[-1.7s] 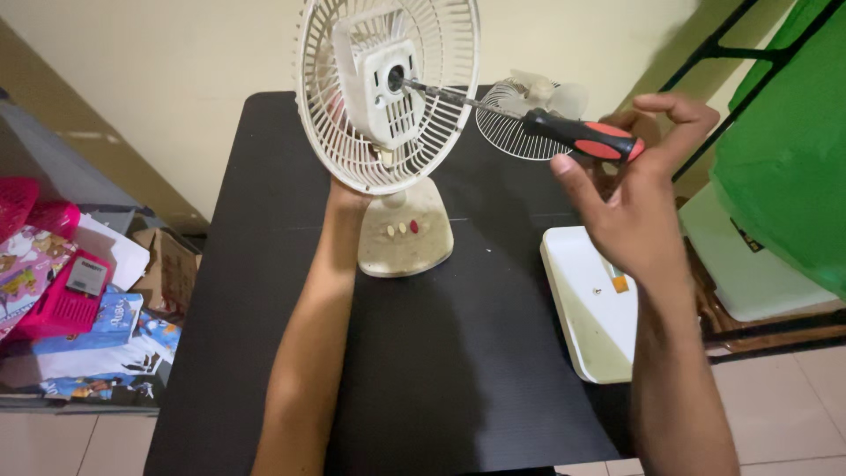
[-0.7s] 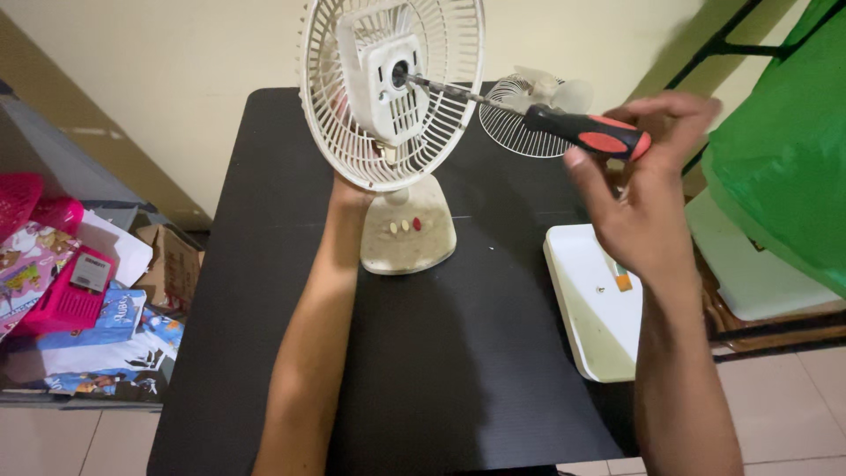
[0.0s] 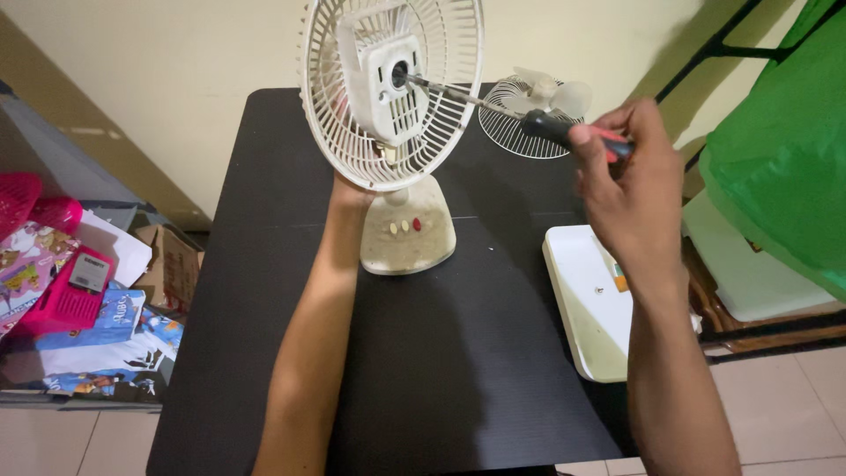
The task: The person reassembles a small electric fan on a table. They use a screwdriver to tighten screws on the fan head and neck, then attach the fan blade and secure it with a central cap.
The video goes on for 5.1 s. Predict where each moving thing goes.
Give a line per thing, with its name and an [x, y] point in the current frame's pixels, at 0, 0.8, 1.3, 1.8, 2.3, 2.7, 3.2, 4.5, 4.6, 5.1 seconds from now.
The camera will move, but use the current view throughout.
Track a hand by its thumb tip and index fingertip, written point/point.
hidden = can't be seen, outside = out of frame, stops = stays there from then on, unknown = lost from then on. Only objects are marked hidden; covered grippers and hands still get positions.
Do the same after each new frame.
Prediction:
red and black screwdriver: [535, 123] [525, 138] [508, 134] [503, 130] [505, 117] [514, 113] [500, 121] [505, 124] [502, 123] [500, 133]
left hand: [353, 121]/[360, 90] [348, 120]/[361, 93] [339, 119]/[355, 94] [177, 86]/[216, 54] [406, 96]/[401, 56] [397, 89]/[400, 70] [397, 85]/[398, 75] [400, 106]/[399, 78] stops
right hand: [557, 151]/[611, 110] [551, 163]/[587, 146] [535, 165]/[577, 142] [532, 153]/[564, 133] [531, 149]/[575, 120] [536, 147]/[584, 112] [526, 148]/[577, 115] [527, 156]/[575, 120] [525, 150]/[567, 133] [520, 166]/[559, 136]

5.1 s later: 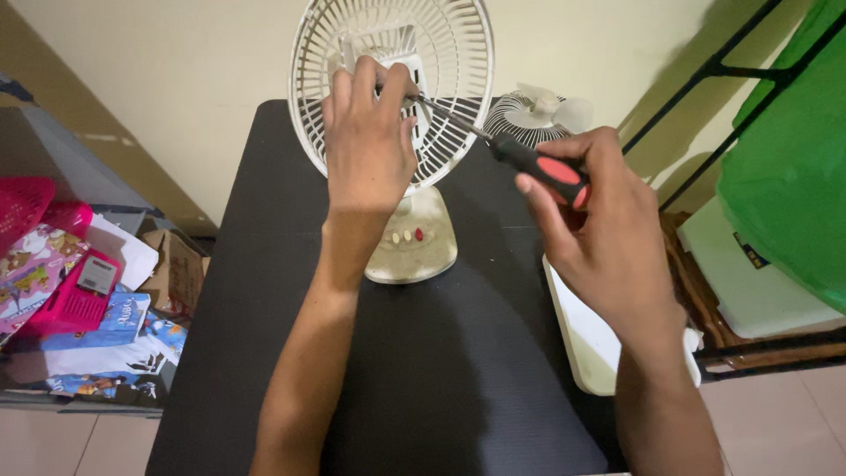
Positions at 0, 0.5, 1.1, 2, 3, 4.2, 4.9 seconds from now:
white desk fan body with rear grille: [406, 136] [407, 135] [405, 141] [401, 147] [410, 160] [397, 201] [408, 226]
red and black screwdriver: [505, 148] [500, 153] [517, 145] [565, 201] [469, 245] [494, 212] [493, 223]
left hand: [407, 121]/[408, 94] [405, 118]/[404, 92] [417, 113]/[407, 96] [413, 111]/[403, 104] [399, 119]/[391, 119] [346, 224]/[335, 199] [381, 357]/[366, 294]
right hand: [524, 180]/[562, 151] [514, 188]/[542, 151] [560, 139]/[558, 178] [555, 128]/[552, 145] [415, 206]/[418, 178] [465, 206]/[464, 177] [464, 207]/[462, 185]

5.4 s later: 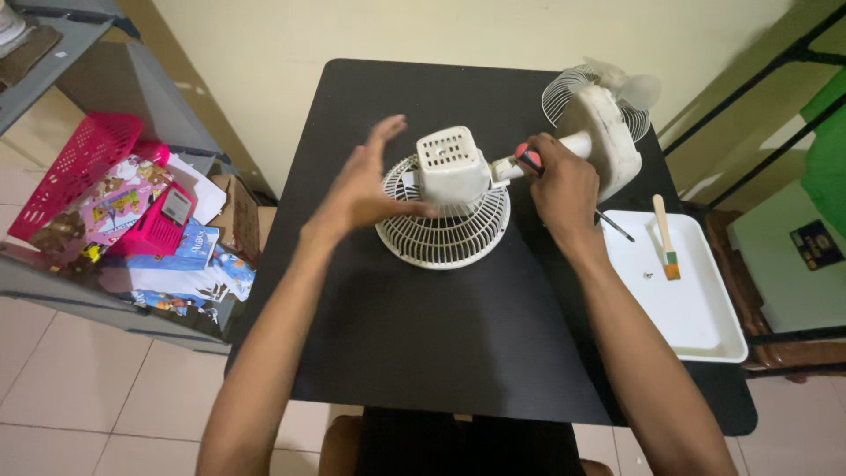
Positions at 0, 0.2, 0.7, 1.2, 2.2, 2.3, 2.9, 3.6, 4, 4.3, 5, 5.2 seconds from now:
white desk fan body with rear grille: [473, 188] [476, 188] [497, 202] stops
red and black screwdriver: [553, 181] [552, 180] [606, 165] [609, 80] [542, 96] [538, 96] [530, 96] [529, 93] [525, 94] [524, 96] [530, 98] [520, 97]
left hand: [439, 216]/[396, 116] [462, 215]/[440, 138] [501, 227]/[459, 168] [495, 225]/[455, 164] [493, 230]/[457, 171] [494, 231]/[458, 174] [496, 232]/[456, 174] [496, 229]/[459, 170] [496, 229]/[460, 171] [497, 231]/[461, 172] [493, 233]/[453, 172] [493, 234]/[449, 172]
right hand: [525, 163]/[529, 145] [527, 164]/[531, 146] [561, 158]/[573, 120] [690, 24]/[655, 33] [587, 43]/[569, 31] [585, 46]/[550, 49] [572, 41]/[571, 6] [577, 30]/outside [568, 40]/outside [533, 43]/[558, 23] [551, 36]/[577, 22] [552, 42]/[566, 19]

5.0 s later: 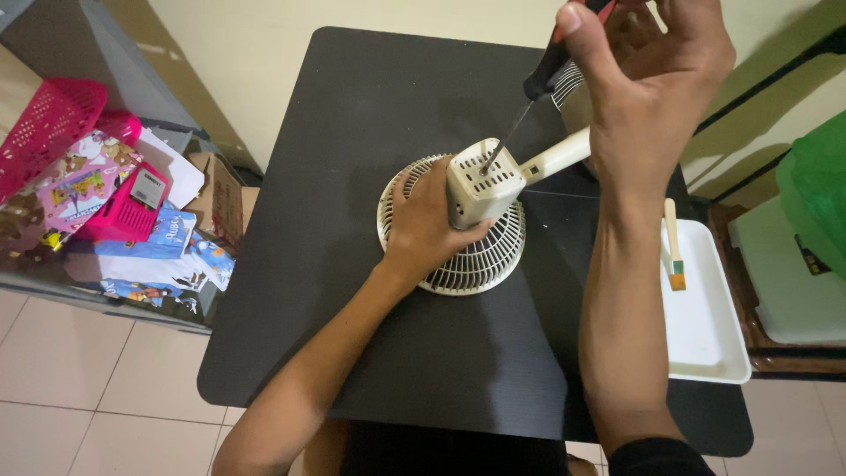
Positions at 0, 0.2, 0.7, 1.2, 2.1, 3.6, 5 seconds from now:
red and black screwdriver: [538, 85] [528, 84] [520, 85] [544, 81] [533, 81] [510, 93] [706, 128]
right hand: [568, 7]/outside [569, 15]/outside [553, 17]/outside [578, 6]/outside [548, 16]/[568, 0] [536, 36]/outside [721, 34]/[709, 38]

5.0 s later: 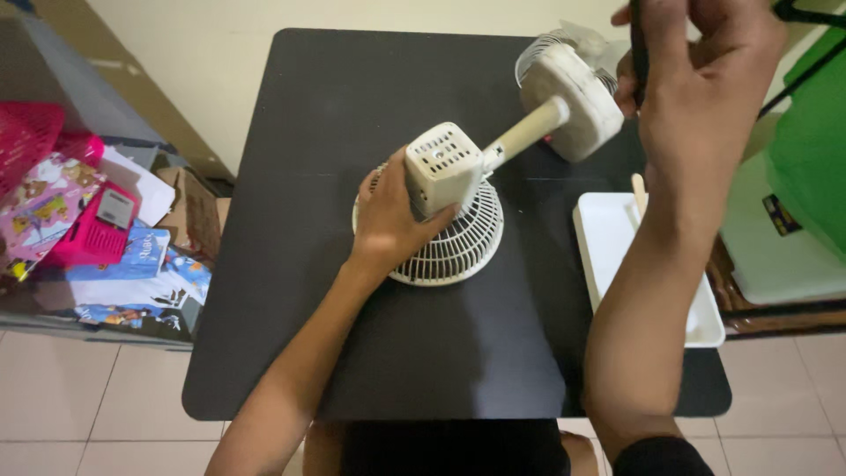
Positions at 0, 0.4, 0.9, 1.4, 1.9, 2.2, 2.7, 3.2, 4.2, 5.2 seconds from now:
white desk fan body with rear grille: [463, 185] [470, 185] [489, 183] [489, 183] [489, 183] [489, 183] [468, 181] [463, 142] [447, 143] [437, 143]
red and black screwdriver: [641, 86] [710, 170] [724, 197] [696, 205] [673, 194] stops
left hand: [456, 212]/[407, 149] [462, 211]/[407, 137] [535, 264]/[544, 245] [635, 258]/[649, 240] [586, 260]/[596, 241] [497, 266]/[496, 226] [407, 285]/[440, 242] [380, 251]/[386, 179] [327, 123]/[351, 110] [302, 144]/[292, 112]
right hand: outside [689, 116]/[717, 61] [687, 162]/[703, 126] [654, 175]/[679, 135] [669, 156]/[699, 122] [589, 166]/[622, 97] [513, 151]/[495, 127] [506, 132]/[485, 94] [475, 157]/[458, 140] [578, 119]/[587, 66]

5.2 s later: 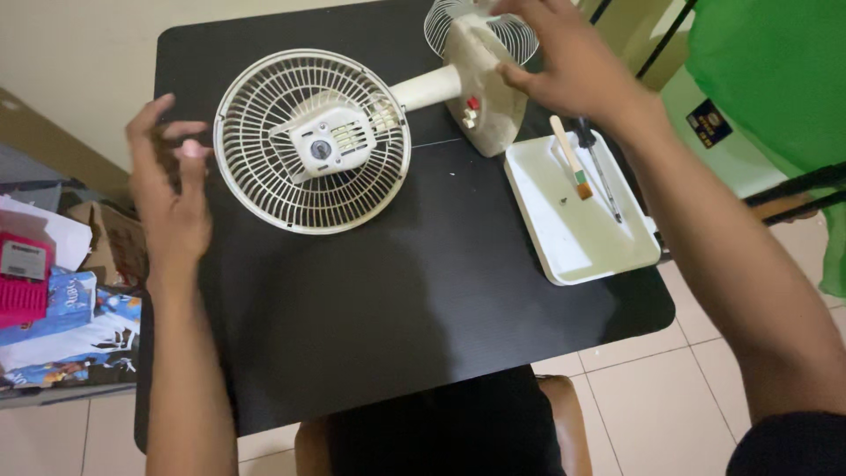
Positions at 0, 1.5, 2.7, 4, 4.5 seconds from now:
white desk fan body with rear grille: [362, 126] [333, 129] [326, 118] [327, 115] [324, 126]
left hand: [209, 153]/[190, 119] [316, 219]/[311, 198] [306, 176]/[314, 149] [268, 168]/[269, 152] [259, 136]/[263, 115]
right hand: [502, 75]/[499, 16] [470, 157]/[503, 74] [442, 179]/[466, 103] [495, 201]/[490, 76] [465, 157]/[514, 54]

